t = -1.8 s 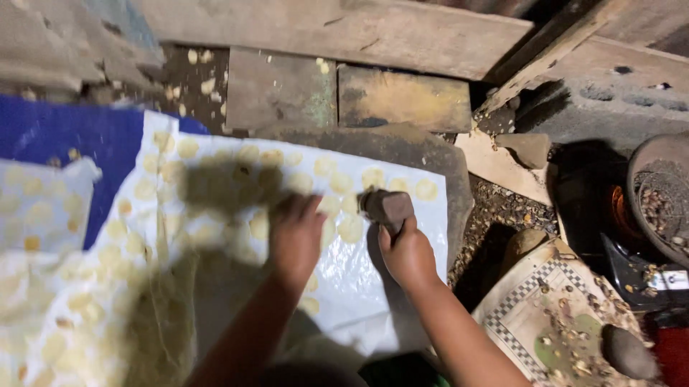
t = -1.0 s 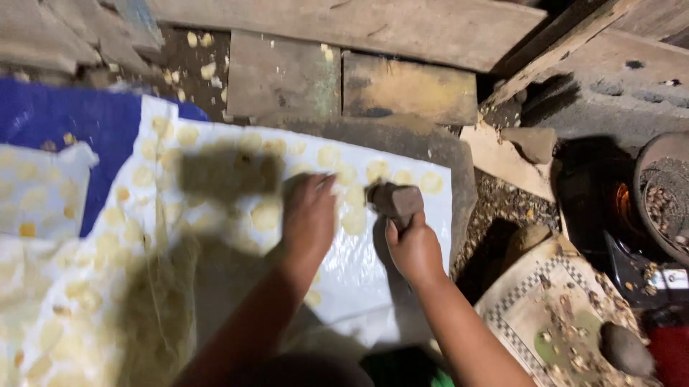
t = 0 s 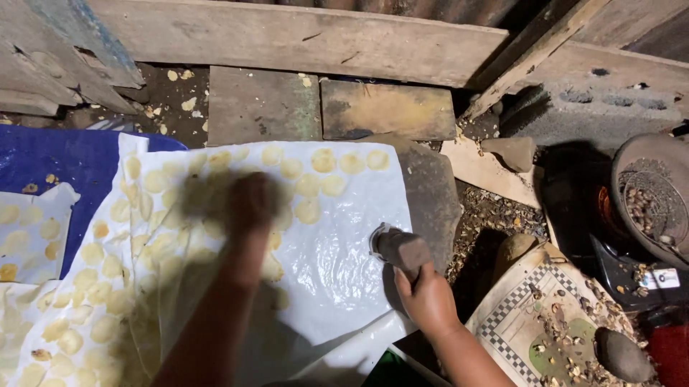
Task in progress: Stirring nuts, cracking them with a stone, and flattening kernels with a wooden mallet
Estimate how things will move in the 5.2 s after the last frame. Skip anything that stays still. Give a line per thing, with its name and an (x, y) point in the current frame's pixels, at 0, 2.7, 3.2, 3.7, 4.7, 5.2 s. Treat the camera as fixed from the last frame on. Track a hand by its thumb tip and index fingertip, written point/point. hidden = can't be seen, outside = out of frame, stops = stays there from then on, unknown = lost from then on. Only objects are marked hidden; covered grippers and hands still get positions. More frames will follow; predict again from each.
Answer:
wooden-handled mallet: (405, 256) (388, 182) stops
round grey stone: (623, 354) (623, 354) hidden hidden (620, 342) (592, 341)
white plastic sheet with flattened chips: (282, 253) (430, 279) stops
long-handled wire skimmer: (659, 226) outside outside stops
right hand: (402, 275)/(418, 269) outside (603, 180)/(617, 178) (655, 187)/(644, 184) (586, 351)/(600, 322) (579, 358)/(588, 328)

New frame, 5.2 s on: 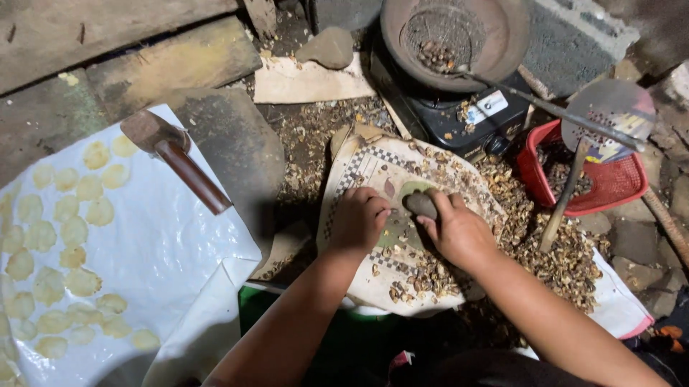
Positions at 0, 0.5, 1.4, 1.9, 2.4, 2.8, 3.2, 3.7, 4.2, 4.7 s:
round grey stone: (421, 204) (414, 205) (403, 214) (392, 213) (411, 205) (398, 194) (397, 185) (392, 193) (406, 189) (408, 195)
left hand: (387, 215)/(386, 209) (376, 212)/(385, 201) (376, 206)/(377, 197) (370, 203)/(378, 192) (384, 212)/(381, 204) (375, 203)/(377, 190) (372, 199)/(371, 192) (369, 197)/(373, 184) (384, 207)/(382, 196) (373, 204)/(377, 191)
right hand: (424, 223)/(427, 192) (409, 215)/(417, 190) (404, 227)/(402, 196) (394, 227)/(391, 199) (413, 223)/(414, 193) (398, 210)/(405, 185) (400, 201)/(401, 177) (401, 208)/(384, 187) (409, 205)/(410, 176) (405, 210)/(415, 188)

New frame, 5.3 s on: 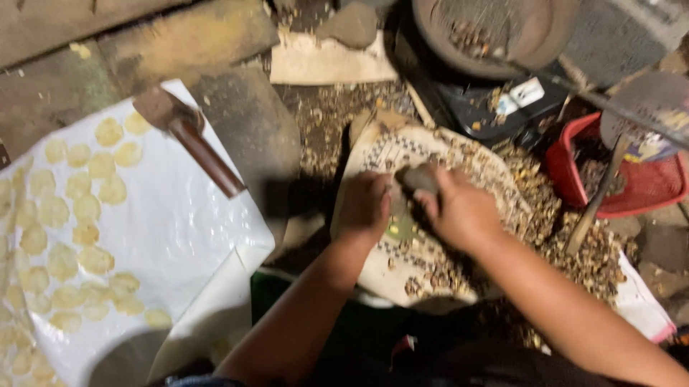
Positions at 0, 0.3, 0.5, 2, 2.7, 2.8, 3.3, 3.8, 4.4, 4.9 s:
round grey stone: (420, 181) (416, 196) (414, 178) (433, 171) (426, 168) (420, 174) (441, 204) (446, 205) (476, 205) (476, 205)
left hand: (389, 198)/(388, 187) (391, 196)/(390, 194) (391, 199)/(387, 185) (400, 191)/(397, 183) (396, 190)/(400, 176) (397, 192)/(402, 178) (422, 232)/(417, 183) (422, 222)/(412, 175) (421, 276)/(438, 252) (357, 329)/(366, 323)
right hand: (417, 198)/(426, 165) (418, 207)/(420, 178) (416, 195)/(422, 161) (435, 191)/(442, 161) (423, 186)/(431, 163) (420, 194)/(423, 168) (446, 221)/(439, 188) (445, 220)/(444, 188) (501, 254)/(501, 218) (508, 249)/(508, 245)

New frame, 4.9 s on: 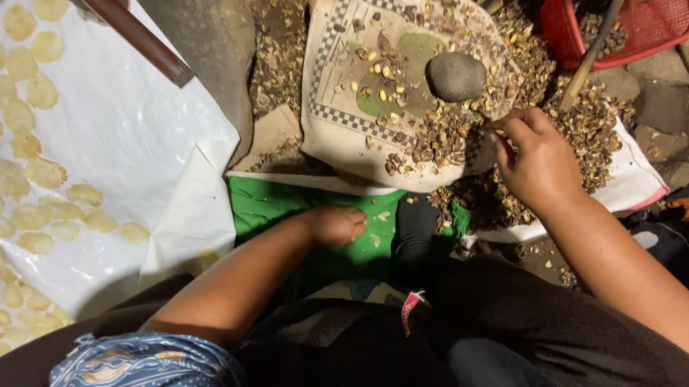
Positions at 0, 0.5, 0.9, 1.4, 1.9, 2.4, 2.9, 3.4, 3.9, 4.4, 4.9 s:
wooden-handled mallet: (124, 24) (124, 24) (124, 24) (124, 24) (124, 24) (124, 24) (124, 24) (124, 24) (124, 24) outside outside
handful of nuts: (381, 80) (381, 80) (381, 80) hidden hidden hidden (333, 71) (378, 97) (257, 98) (156, 99) (69, 100)
left hand: (347, 238)/(355, 232) (368, 240)/(359, 239) (382, 220)/(378, 214) (358, 110)/(354, 97) (321, 51)/(331, 68) (367, 101)/(373, 98) (323, 42)/(333, 52) (388, 75)/(395, 82) (79, 55)/(88, 54) (71, 80)/(51, 72) (125, 20)/(119, 18)
right hand: (501, 132)/(502, 128) (440, 113)/(441, 109) (406, 115)/(403, 95) (379, 70)/(378, 70) (379, 70)/(376, 64) (373, 64)/(371, 50) (375, 99)/(365, 91) (437, 39)/(452, 11) (188, 49)/(192, 36) outside outside

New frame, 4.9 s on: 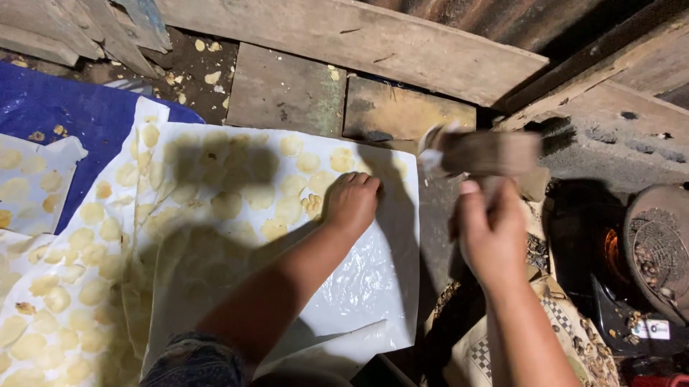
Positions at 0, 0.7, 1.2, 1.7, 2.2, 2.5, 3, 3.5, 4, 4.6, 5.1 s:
wooden-handled mallet: (482, 167) (406, 197) (416, 189) (408, 203) (405, 194) (433, 177) (388, 213) (486, 199) (407, 201) (449, 210) (388, 217)
left hand: (374, 192)/(374, 190) (330, 208)/(330, 200) (358, 203)/(371, 187) (344, 227)/(332, 189) (333, 216)/(330, 208) (364, 210)/(362, 204) (321, 212)/(326, 205) (359, 206)/(363, 189) (316, 213)/(314, 200) (343, 223)/(347, 200) (307, 219)/(302, 215)
right hand: (466, 188)/(470, 188) (399, 213)/(417, 212) (405, 202)/(422, 206) (402, 217)/(419, 218) (396, 211)/(417, 213) (418, 201)/(436, 203) (382, 233)/(403, 226) (458, 226)/(444, 234) (402, 219)/(422, 214) (428, 230)/(424, 232) (382, 232)/(401, 233)

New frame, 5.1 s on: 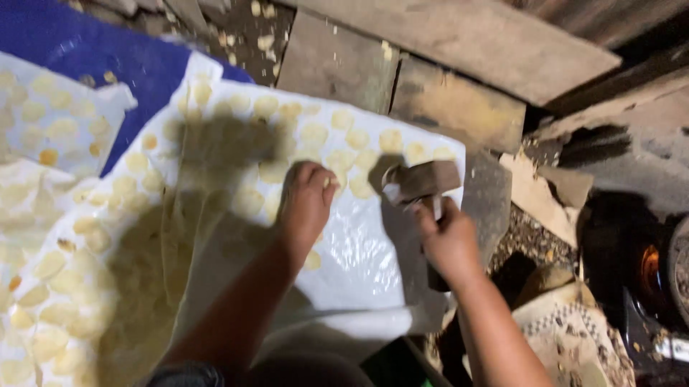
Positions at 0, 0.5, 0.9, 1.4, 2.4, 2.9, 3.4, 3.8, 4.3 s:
wooden-handled mallet: (426, 191) (399, 200) (409, 191) (364, 204) (416, 214) (431, 216) stops
white plastic sheet with flattened chips: (318, 215) (318, 215) (318, 215) (318, 215) (310, 210) (318, 187) stops
cream mat with checkered border: (560, 344) (560, 344) (560, 344) (560, 344) (560, 344) (560, 344) (560, 344) (523, 355) (506, 344)
left hand: (338, 187)/(333, 182) (353, 190)/(352, 174) (333, 190)/(331, 186) (310, 190)/(319, 170) (307, 133)/(289, 103) (228, 237)/(254, 230) (413, 307)/(459, 275) (502, 297)/(478, 273) (460, 282)/(451, 267)
right hand: (416, 206)/(433, 211) (394, 223)/(416, 217) (402, 214)/(421, 213) (363, 226)/(387, 212) (403, 234)/(425, 228) (552, 288)/(566, 277) outside/(584, 385) outside outside

